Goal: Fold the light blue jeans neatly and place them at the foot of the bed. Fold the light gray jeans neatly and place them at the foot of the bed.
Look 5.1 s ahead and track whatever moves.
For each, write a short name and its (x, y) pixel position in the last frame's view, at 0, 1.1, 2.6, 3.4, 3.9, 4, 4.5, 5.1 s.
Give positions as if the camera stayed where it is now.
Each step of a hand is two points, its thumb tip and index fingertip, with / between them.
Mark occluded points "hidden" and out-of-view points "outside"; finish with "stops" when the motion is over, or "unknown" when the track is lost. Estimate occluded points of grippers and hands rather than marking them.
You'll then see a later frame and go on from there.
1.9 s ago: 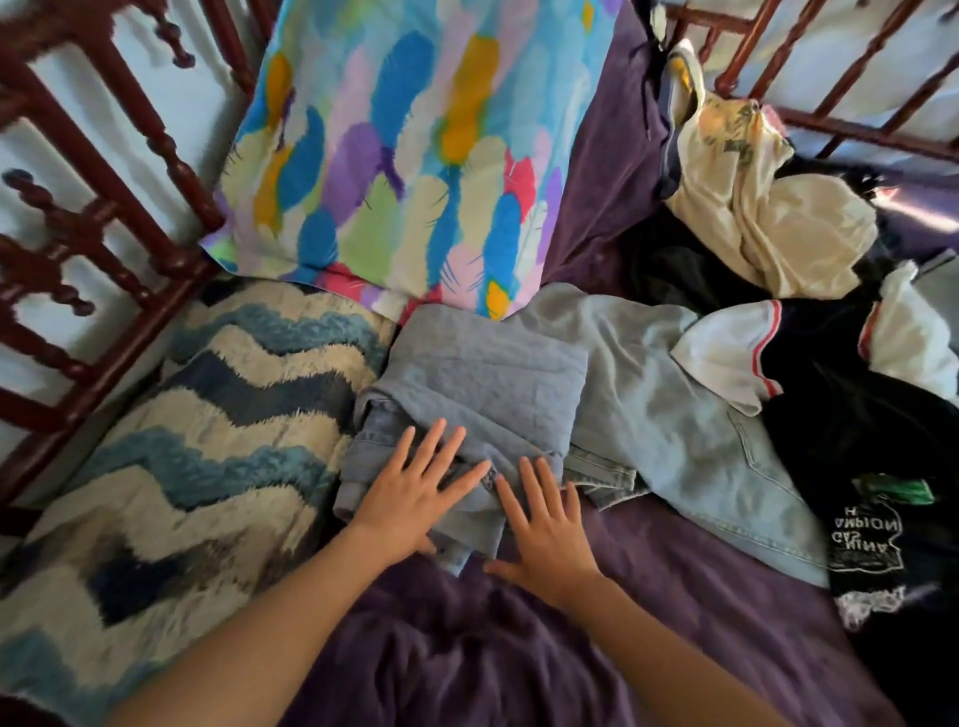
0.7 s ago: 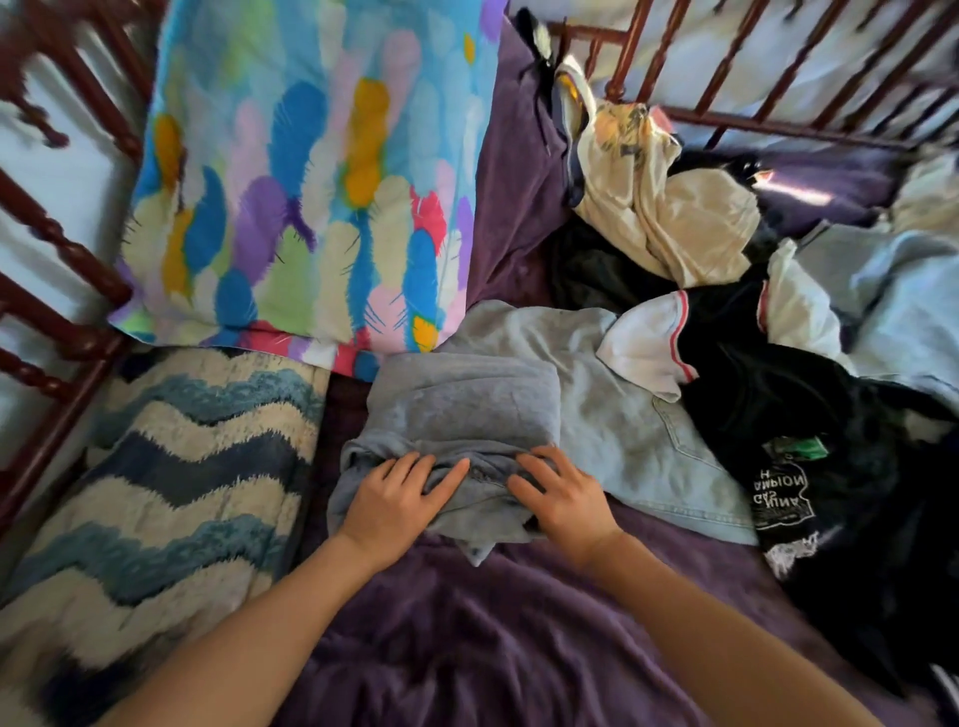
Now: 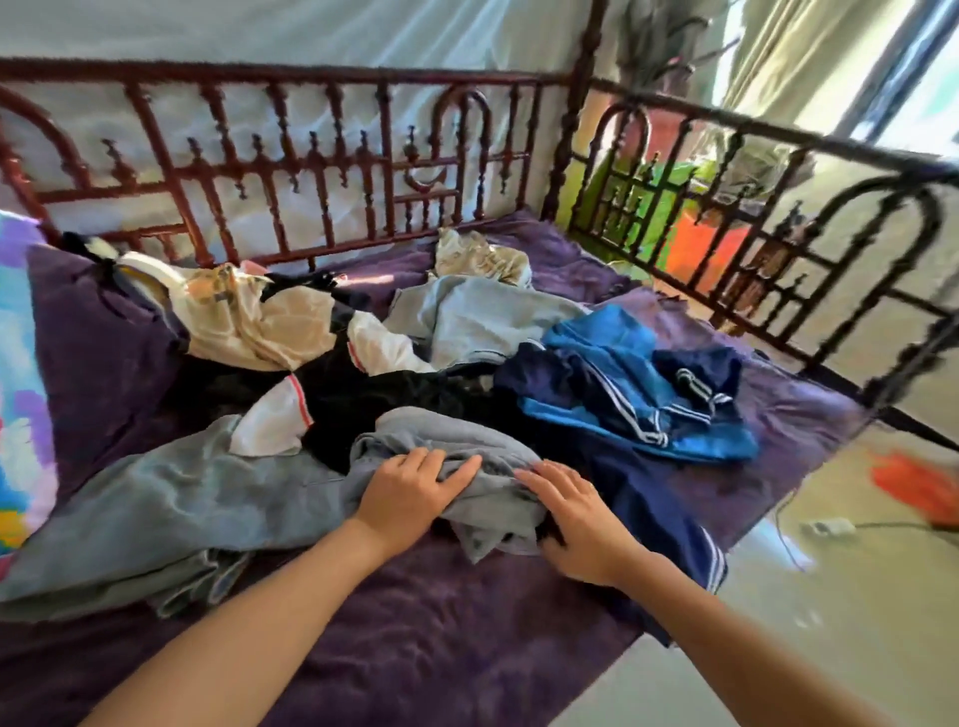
folded light blue jeans: (462, 468) outside (826, 361) (901, 355) hidden hidden hidden hidden
left hand: (434, 472)/(473, 450) (907, 482)/outside (771, 397)/(788, 373) (731, 371)/(709, 336) (640, 596)/(592, 564) (592, 664)/(535, 647) (429, 625)/(379, 588) (272, 628)/(249, 584)
right hand: (543, 536)/(514, 470) outside (805, 412)/(811, 389) (766, 357)/(747, 325) (678, 451)/(639, 402) (654, 488)/(608, 436) (468, 470)/(429, 428) (338, 514)/(321, 478)

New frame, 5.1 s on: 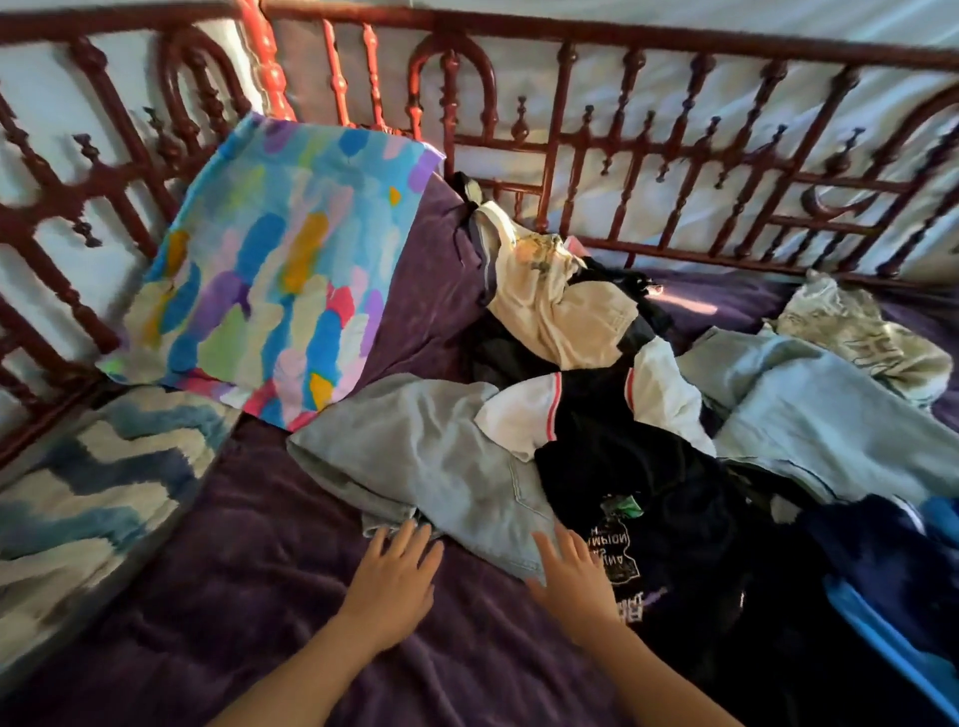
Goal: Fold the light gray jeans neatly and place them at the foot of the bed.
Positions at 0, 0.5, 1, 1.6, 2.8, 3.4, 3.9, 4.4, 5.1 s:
light gray jeans: (427, 457) (427, 457) (427, 440) (479, 468) (435, 523) (433, 530) (425, 530) (449, 545) (407, 496)
left hand: (416, 630)/(422, 570) (433, 529)/(441, 518) (395, 532)/(415, 506) (325, 253)/(336, 257) (528, 602)/(527, 587) (450, 662)/(452, 639) (451, 636)/(442, 614) (516, 658)/(532, 644) (262, 446)/(289, 424)
right hand: (526, 571)/(529, 516) (530, 612)/(527, 548) (546, 550)/(546, 548) (510, 299)/(510, 307) (591, 654)/(599, 669) (608, 634)/(615, 622) (590, 599)/(616, 558) (672, 596)/(682, 565) (578, 393)/(547, 374)

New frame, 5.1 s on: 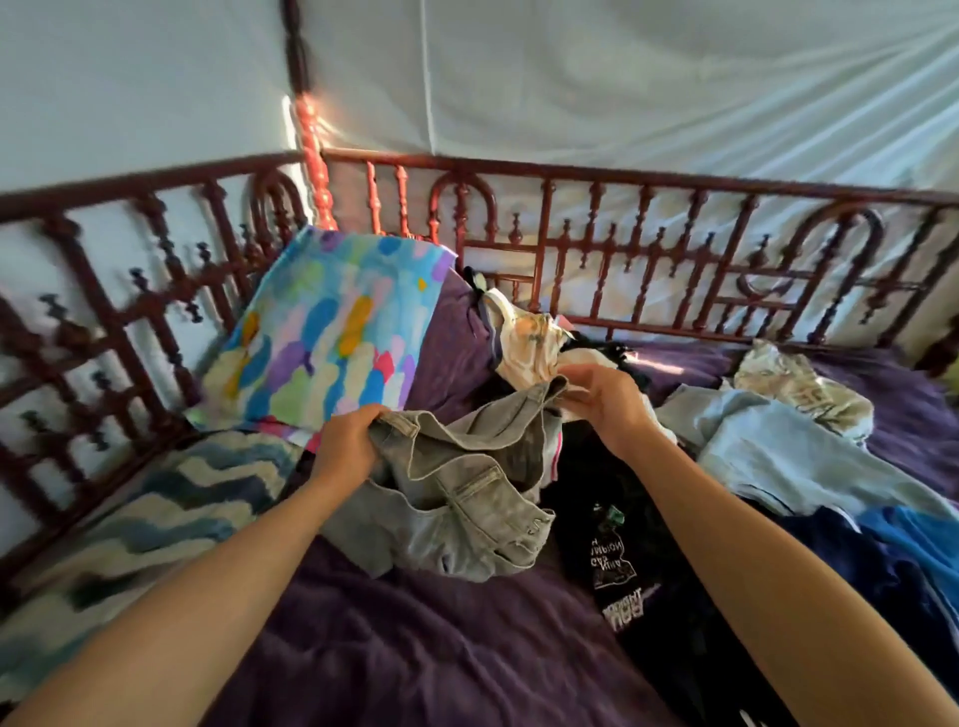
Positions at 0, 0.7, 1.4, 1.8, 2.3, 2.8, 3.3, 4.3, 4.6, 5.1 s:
light gray jeans: (450, 495) (354, 448) (427, 371) (467, 365) (497, 394) (510, 392) (505, 196) (528, 371) (520, 430) (515, 475)
left hand: (373, 433)/(386, 421) (249, 415)/(252, 404) (414, 361)/(365, 256) (574, 465)/(478, 352) (609, 500)/(546, 433) (360, 291)/(358, 297) outside (422, 214)/(420, 205) (470, 332)/(446, 299) (423, 572)/(400, 545)
right hand: (575, 390)/(556, 378) (412, 292)/(430, 308) outside (591, 28)/(583, 49) (657, 76)/(646, 85) (844, 54)/(848, 57) outside (701, 197)/(707, 206) (610, 307)/(631, 308) (485, 602)/(499, 589)

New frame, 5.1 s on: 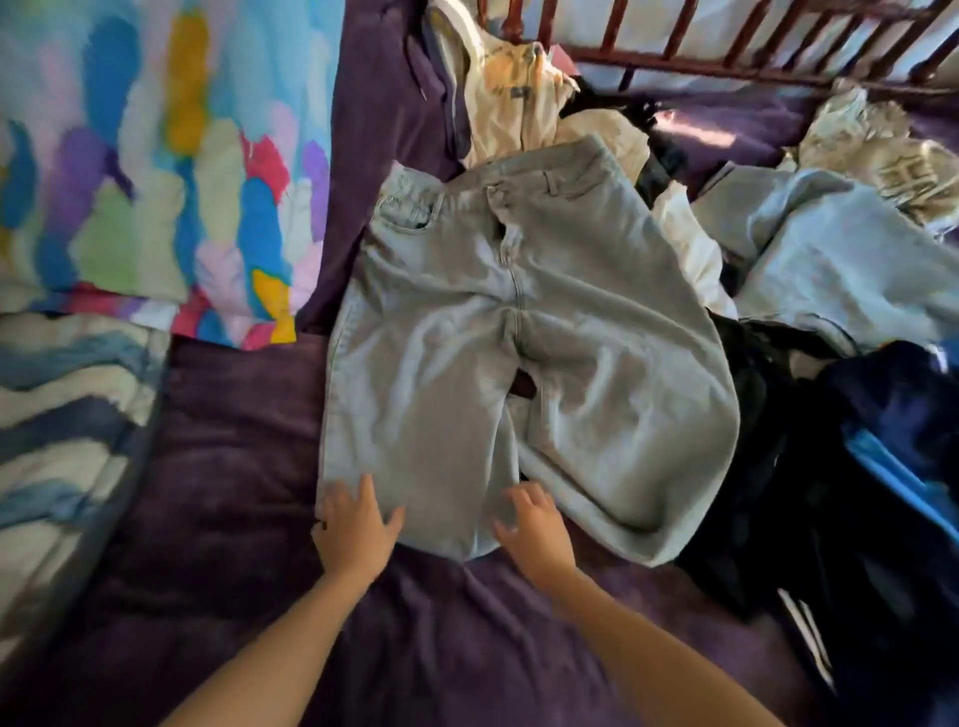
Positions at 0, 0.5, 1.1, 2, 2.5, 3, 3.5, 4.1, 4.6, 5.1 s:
light gray jeans: (517, 352) (515, 367) (521, 368) (516, 392) (521, 409) (523, 425) (521, 438) (489, 486) (502, 434) (511, 408)
left hand: (401, 500)/(362, 464) (348, 510)/(330, 471) (386, 509)/(349, 456) (362, 610)/(333, 579) (333, 620)/(331, 620) (337, 677)/(342, 664) (332, 705)/(344, 665) outside (403, 668)/(372, 604) (521, 590)/(502, 533)
right hand: (490, 531)/(504, 507) (519, 521)/(517, 490) (528, 479)/(527, 462) (512, 593)/(511, 574) (496, 600)/(510, 565) (482, 622)/(508, 574) (491, 610)/(499, 573) (481, 710)/(506, 636) (607, 618)/(612, 584) (618, 553)/(615, 535)

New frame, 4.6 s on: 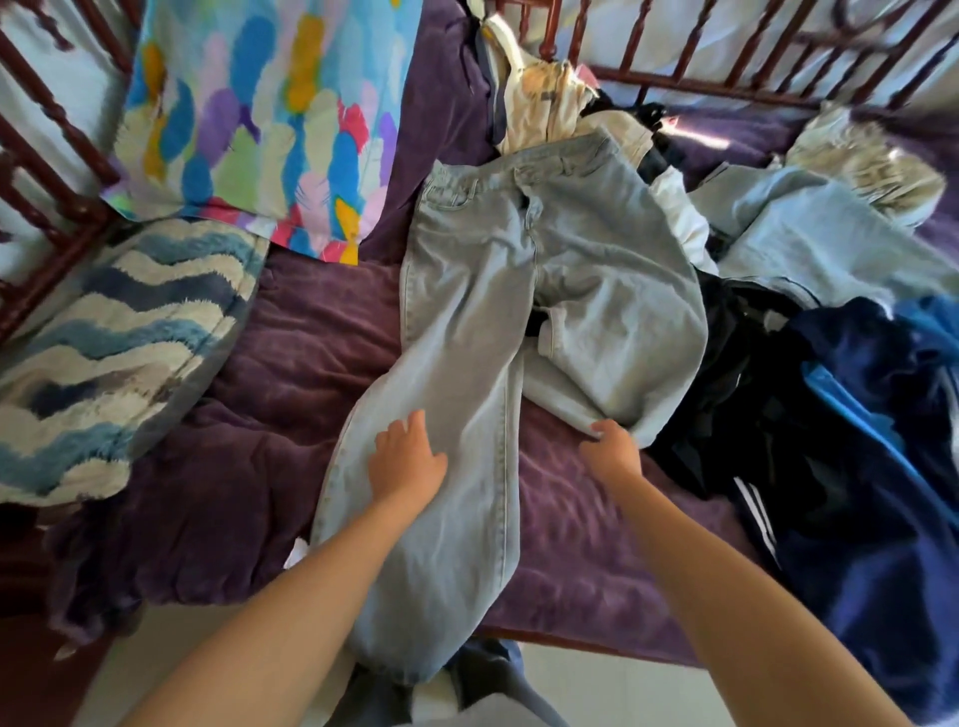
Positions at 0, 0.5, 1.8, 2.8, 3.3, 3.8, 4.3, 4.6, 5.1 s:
light gray jeans: (517, 330) (527, 317) (523, 349) (552, 359) (494, 378) (427, 398) stops
left hand: (433, 447)/(414, 408) (524, 434)/(512, 396) (524, 613)/(542, 592) (610, 572)/(596, 547) (441, 434)/(446, 457) (309, 546)/(313, 545) (332, 558)/(326, 554) (330, 563)/(337, 546) (326, 580)/(329, 562)
right hand: (589, 446)/(595, 432) (603, 423)/(603, 413) (645, 576)/(649, 574) (723, 612)/(736, 609) (418, 566)/(417, 511) (311, 664)/(314, 607) (476, 560)/(514, 534) (474, 548)/(484, 538) (480, 600)/(486, 594)

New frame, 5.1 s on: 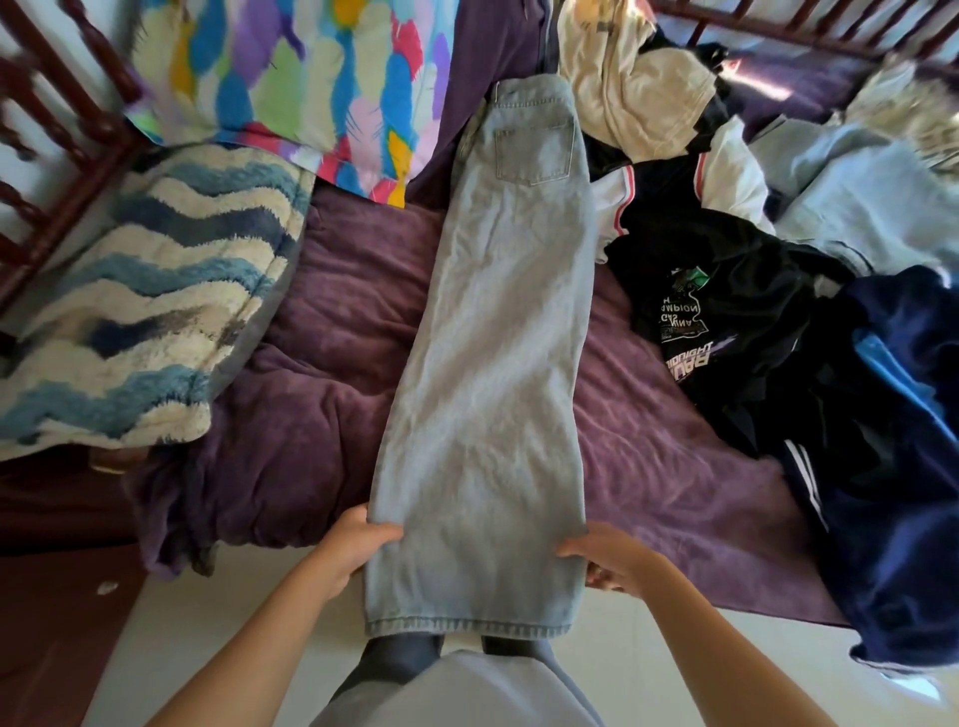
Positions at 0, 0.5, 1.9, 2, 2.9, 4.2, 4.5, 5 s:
light gray jeans: (491, 360) (496, 360) (506, 238) (506, 238) (510, 232) (523, 301) (528, 265) (532, 198)
left hand: (401, 531)/(401, 513) (397, 581)/(397, 561) (431, 267)/(408, 248) (426, 321)/(406, 305) (436, 289)/(430, 275) (429, 420)/(401, 389) (433, 322)/(388, 277) (461, 254)/(432, 237)
right hand: (554, 552)/(555, 547) (561, 584)/(560, 572) (588, 309)/(619, 292) (571, 351)/(589, 335) (574, 299)/(577, 295) (596, 438)/(633, 406) (620, 347)/(663, 309) (624, 243)/(638, 242)

